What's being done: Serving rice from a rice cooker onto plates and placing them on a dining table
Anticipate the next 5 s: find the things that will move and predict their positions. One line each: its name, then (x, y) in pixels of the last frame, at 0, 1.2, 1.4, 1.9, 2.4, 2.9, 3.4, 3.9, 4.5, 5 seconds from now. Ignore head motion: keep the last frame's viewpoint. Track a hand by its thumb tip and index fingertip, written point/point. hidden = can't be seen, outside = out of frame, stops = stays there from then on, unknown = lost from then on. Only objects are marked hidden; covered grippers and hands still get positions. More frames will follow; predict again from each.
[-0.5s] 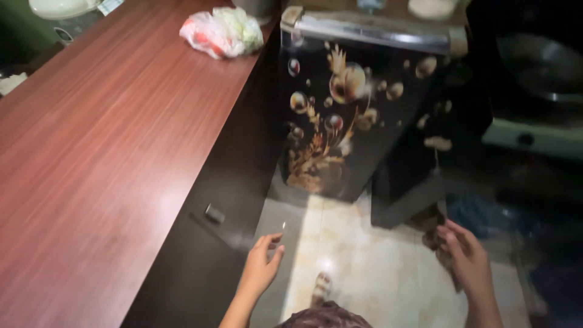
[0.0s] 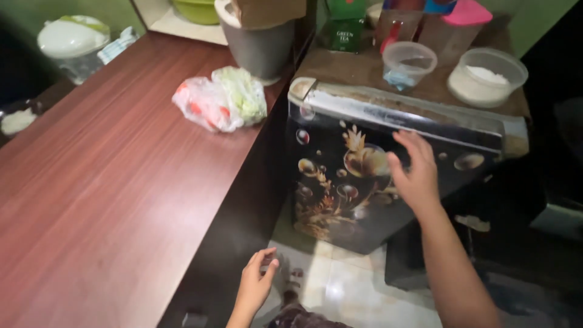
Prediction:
black floral refrigerator door: (375, 173) (389, 206) (409, 237) (458, 288) (479, 300) (447, 285) (390, 204) (380, 170) (334, 176) hidden
left hand: (274, 263)/(276, 253) (299, 253)/(277, 221) (322, 311)/(315, 283) outside outside outside/(302, 322) (275, 263)/(281, 251) (262, 254)/(264, 244) outside outside
right hand: (391, 157)/(395, 140) (373, 191)/(385, 183) (415, 235)/(418, 227) outside outside outside/(505, 327) (339, 213)/(350, 190) (336, 147)/(348, 118) (311, 194)/(310, 164) outside

